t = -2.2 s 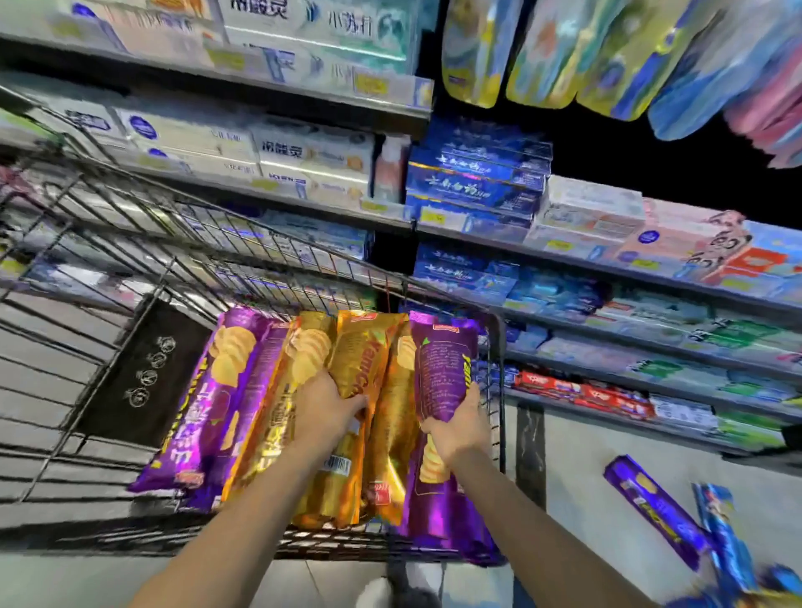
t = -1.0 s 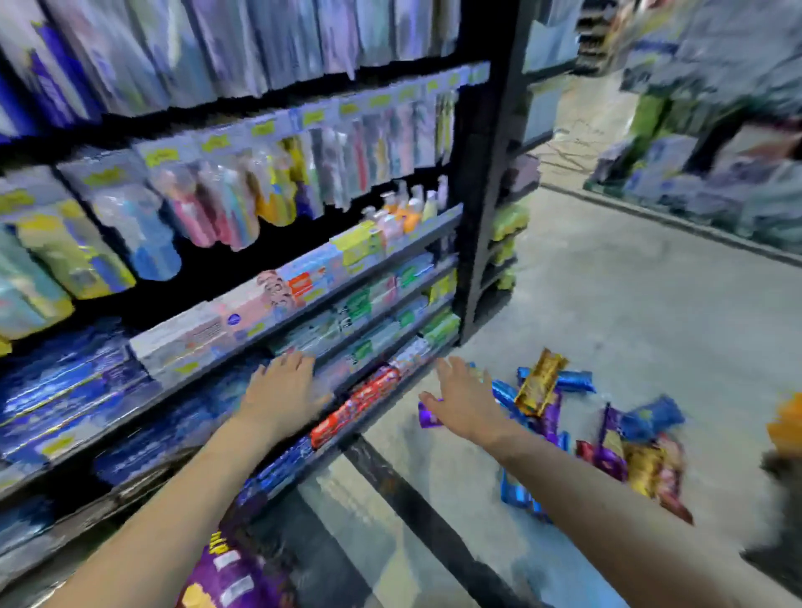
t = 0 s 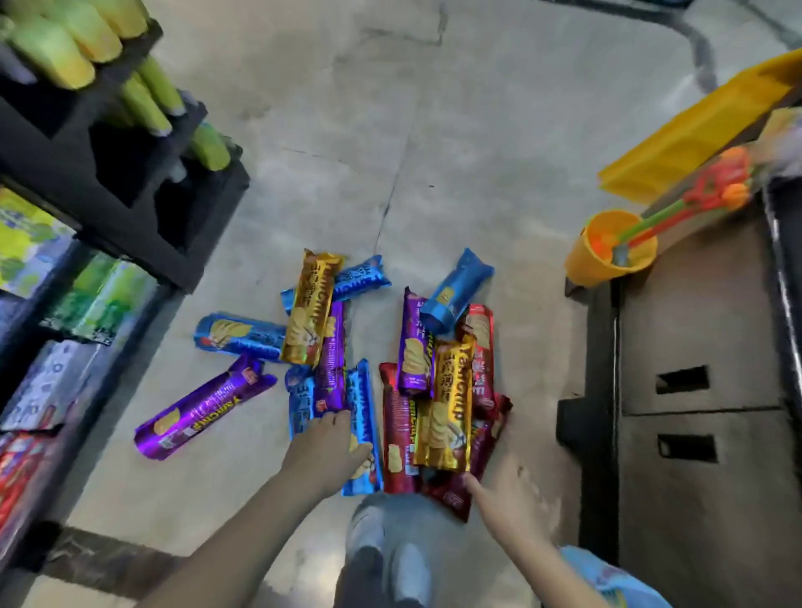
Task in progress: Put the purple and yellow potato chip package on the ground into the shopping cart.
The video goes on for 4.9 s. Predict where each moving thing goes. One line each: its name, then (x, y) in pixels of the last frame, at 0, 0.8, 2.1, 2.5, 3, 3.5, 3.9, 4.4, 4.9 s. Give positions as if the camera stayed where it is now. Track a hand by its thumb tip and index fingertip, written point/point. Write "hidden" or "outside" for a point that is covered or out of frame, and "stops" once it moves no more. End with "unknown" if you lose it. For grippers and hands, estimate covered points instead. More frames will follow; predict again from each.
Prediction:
left hand: (368, 440)/(346, 412) (427, 363)/(401, 350) unknown
right hand: (465, 472)/(507, 450) (443, 407)/(480, 396) unknown

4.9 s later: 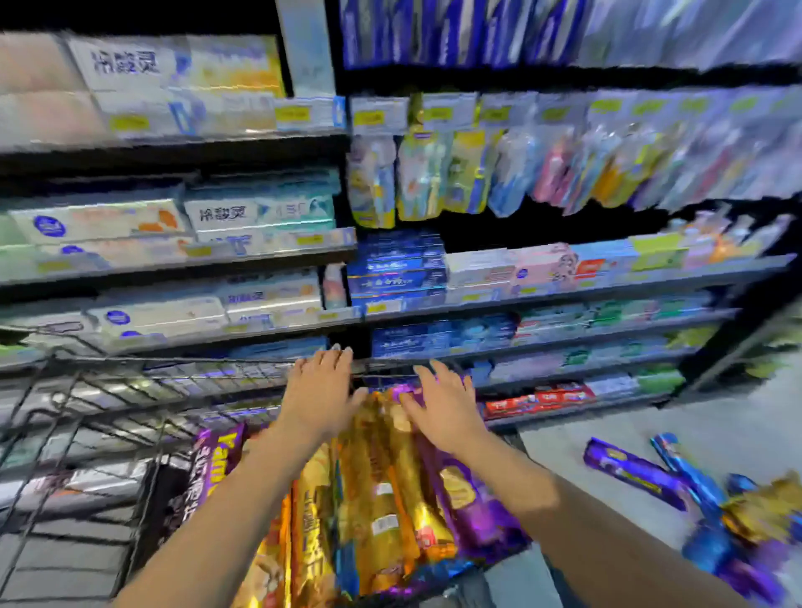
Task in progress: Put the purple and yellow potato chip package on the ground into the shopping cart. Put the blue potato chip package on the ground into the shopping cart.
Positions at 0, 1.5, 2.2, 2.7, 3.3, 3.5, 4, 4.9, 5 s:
blue potato chip package: (677, 581) (677, 581) (675, 575) (676, 588) outside outside outside (509, 391) (459, 399)
blue potato chip package: outside outside outside outside outside outside outside (645, 393) (582, 395)
left hand: (366, 383)/(348, 340) outside (724, 599)/(685, 552) (726, 596)/(693, 568) outside outside outside (576, 378)/(524, 387) (518, 386)/(470, 404)
right hand: (401, 390)/(416, 361) outside outside outside outside outside outside (629, 391)/(642, 373) (567, 393)/(578, 377)

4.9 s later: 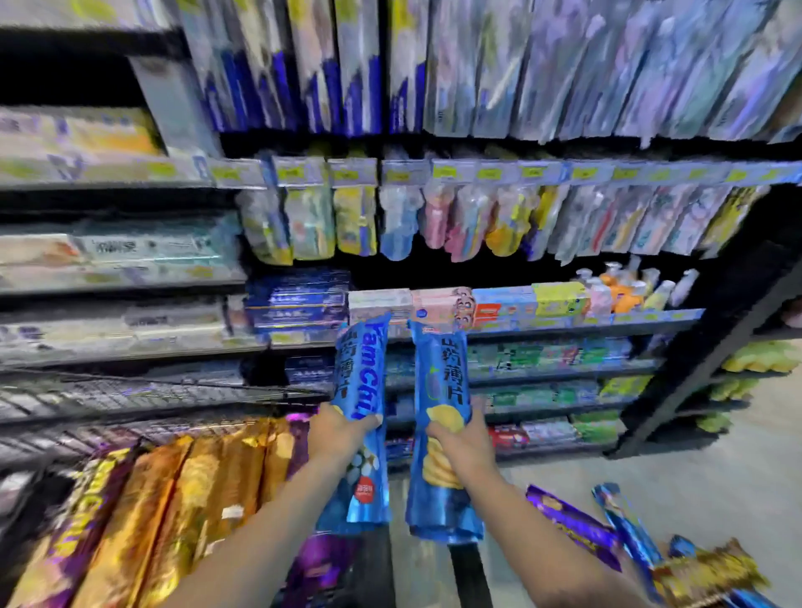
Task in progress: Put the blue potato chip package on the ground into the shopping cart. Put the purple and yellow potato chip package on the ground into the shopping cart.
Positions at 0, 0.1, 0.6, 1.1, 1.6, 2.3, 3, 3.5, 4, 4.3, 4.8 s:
blue potato chip package: (358, 424) (315, 429) (203, 507) (142, 533) (134, 540) hidden hidden hidden hidden hidden hidden
blue potato chip package: (442, 432) (394, 431) (254, 485) (174, 513) (157, 511) hidden hidden hidden hidden hidden hidden
purple potato chip package: (574, 524) (574, 524) (574, 524) (574, 524) (574, 524) (574, 524) (574, 524) (574, 524) (574, 524) (561, 520) (601, 488)
yellow potato chip package: (706, 575) (706, 575) (706, 575) (706, 575) (706, 575) (706, 575) (706, 575) (706, 575) (703, 575) (712, 594) (717, 562)
left hand: (383, 414)/(347, 420) (333, 418)/(302, 434) (206, 476)/(174, 494) (138, 512)/(101, 520) (122, 496)/(100, 493) (417, 387)/(416, 349) (651, 445)/(635, 418) (632, 497)/(626, 475) (580, 530)/(574, 504) (569, 538)/(566, 515) (617, 504)/(607, 484)
right hand: (426, 429)/(450, 413) (374, 428)/(399, 414) (228, 481)/(269, 459) (154, 504)/(210, 480) (155, 483)/(187, 460) (489, 441)/(518, 436) (754, 535)/(778, 555) (740, 562)/(759, 588) (677, 536)/(712, 580) (676, 571)/(716, 603) (705, 551)/(740, 569)

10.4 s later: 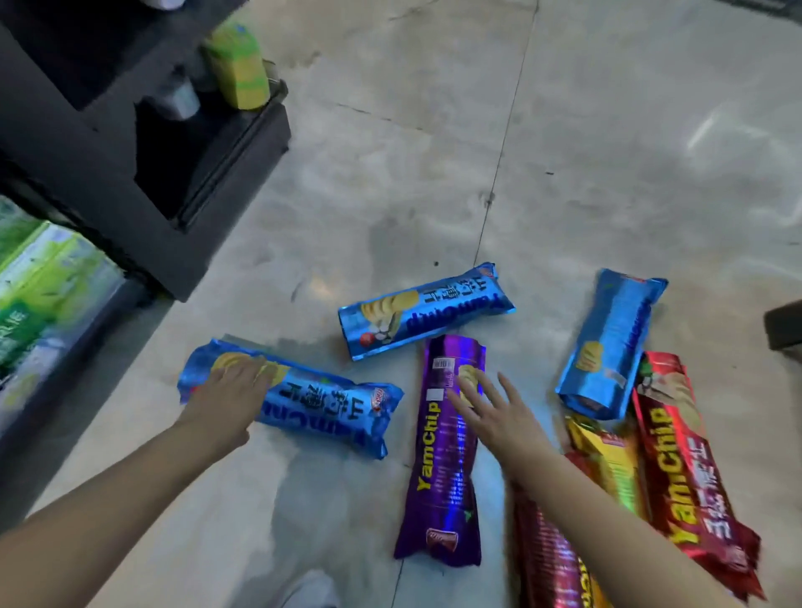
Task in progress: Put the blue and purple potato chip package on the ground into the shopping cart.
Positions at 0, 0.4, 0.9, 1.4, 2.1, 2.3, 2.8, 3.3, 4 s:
blue potato chip package: (291, 396) (291, 399) (220, 403) hidden hidden hidden hidden hidden hidden
purple potato chip package: (444, 451) (443, 450) (492, 430) hidden hidden hidden hidden hidden hidden
left hand: (243, 421)/(274, 357) (283, 412)/(306, 359) (259, 425)/(234, 383) unknown
right hand: (511, 466)/(464, 404) (475, 417)/(428, 399) (534, 468)/(524, 416) unknown

